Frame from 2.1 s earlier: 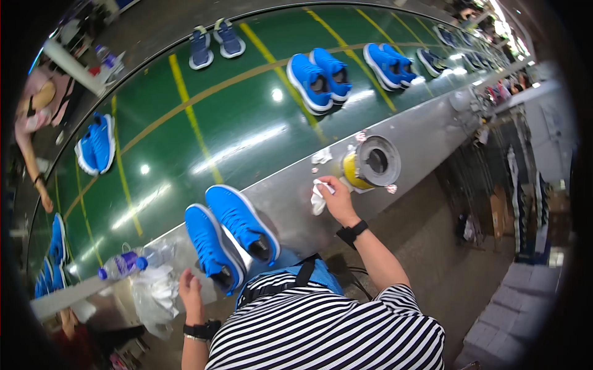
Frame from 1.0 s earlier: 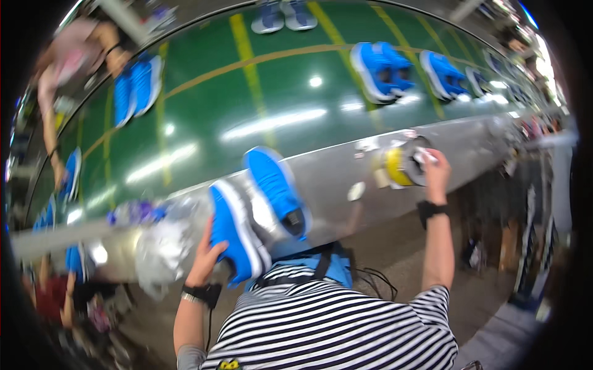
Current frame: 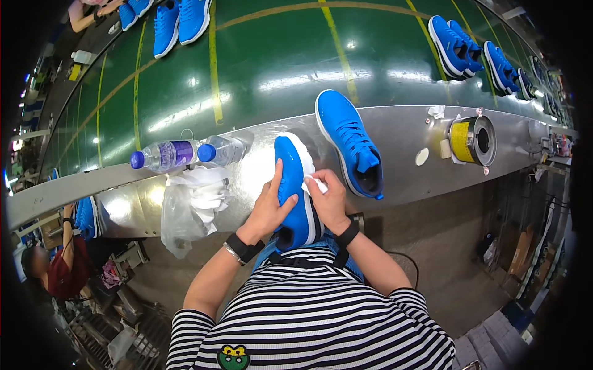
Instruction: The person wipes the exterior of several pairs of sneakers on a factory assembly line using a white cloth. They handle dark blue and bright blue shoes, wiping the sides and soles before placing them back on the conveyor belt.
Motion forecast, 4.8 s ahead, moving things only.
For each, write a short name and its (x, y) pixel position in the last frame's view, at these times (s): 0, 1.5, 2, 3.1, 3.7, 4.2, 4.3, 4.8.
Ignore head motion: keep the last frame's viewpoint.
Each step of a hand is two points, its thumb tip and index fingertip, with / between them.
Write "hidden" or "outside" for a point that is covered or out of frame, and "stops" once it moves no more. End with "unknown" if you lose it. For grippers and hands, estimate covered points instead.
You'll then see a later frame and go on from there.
bright blue sneaker: (295, 191) (297, 189) (297, 188) (298, 186) (309, 178) stops
white wiping cloth: (315, 184) (318, 186) (315, 175) (310, 169) (339, 177) (327, 181) (328, 183) (306, 175)
clear plastic bottle with blue cap: (225, 150) (225, 150) (225, 150) (225, 150) (225, 150) (224, 150) (228, 152) (260, 181)
left hand: (294, 199)/(275, 161) (298, 200)/(277, 162) (297, 199)/(276, 160) (297, 197)/(275, 158) (298, 187)/(268, 159) (237, 155)/(204, 139) (241, 159)/(216, 133) (264, 189)/(266, 154)
right hand: (309, 181)/(313, 178) (311, 180)/(317, 181) (314, 174)/(311, 167) (313, 168)/(309, 165) (340, 171)/(339, 165) (332, 173)/(326, 166) (333, 172)/(326, 168) (307, 159)/(302, 160)

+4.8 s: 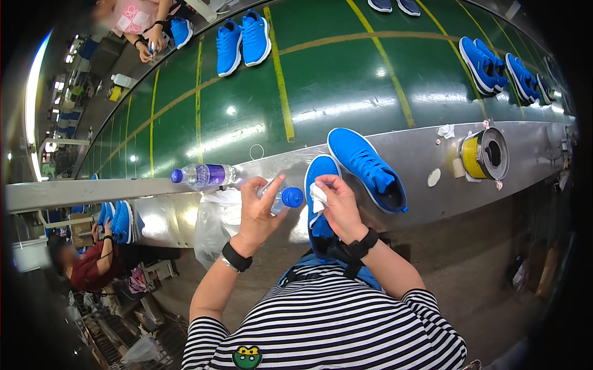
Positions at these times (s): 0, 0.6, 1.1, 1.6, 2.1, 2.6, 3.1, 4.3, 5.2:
white wiping cloth: (318, 196) (316, 205) (304, 213) (303, 214) (349, 218) (343, 203) (334, 202) (333, 198) (334, 192)
clear plastic bottle with blue cap: (273, 196) (275, 204) (269, 200) (268, 197) (255, 182) stops
left hand: (282, 208)/(282, 176) (282, 217)/(284, 186) (266, 215)/(285, 188) (259, 211)/(289, 190) (258, 187)/(235, 169) (327, 198)/(299, 167) (315, 201)/(293, 173) stops
right hand: (319, 182)/(315, 183) (316, 201)/(312, 193) (305, 203)/(298, 201) (301, 202)/(296, 201) (352, 208)/(346, 205) (340, 198)/(340, 197) (327, 200)/(330, 198) (326, 195)/(330, 194) (327, 192)/(331, 191)

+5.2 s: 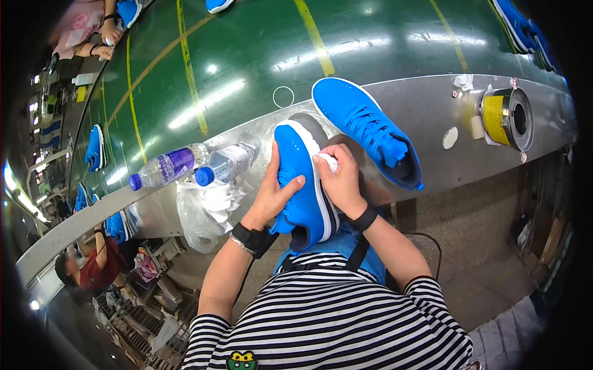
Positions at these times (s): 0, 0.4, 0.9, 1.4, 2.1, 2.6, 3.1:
bright blue sneaker: (303, 183) (303, 183) (300, 194) (297, 228) stops
white wiping cloth: (327, 162) (329, 166) (325, 169) (326, 191) (318, 183) (320, 190) (318, 191)
left hand: (303, 180)/(275, 142) (303, 180)/(275, 142) (296, 178)/(280, 148) (299, 196)/(300, 178) (301, 198)/(293, 181) (300, 199)/(291, 181) (300, 200)/(295, 177)
right hand: (318, 163)/(323, 161) (320, 168)/(324, 164) (316, 170)/(319, 165) (321, 194)/(318, 189) (316, 186)/(316, 183) (317, 192)/(317, 187) (316, 194)/(315, 190)

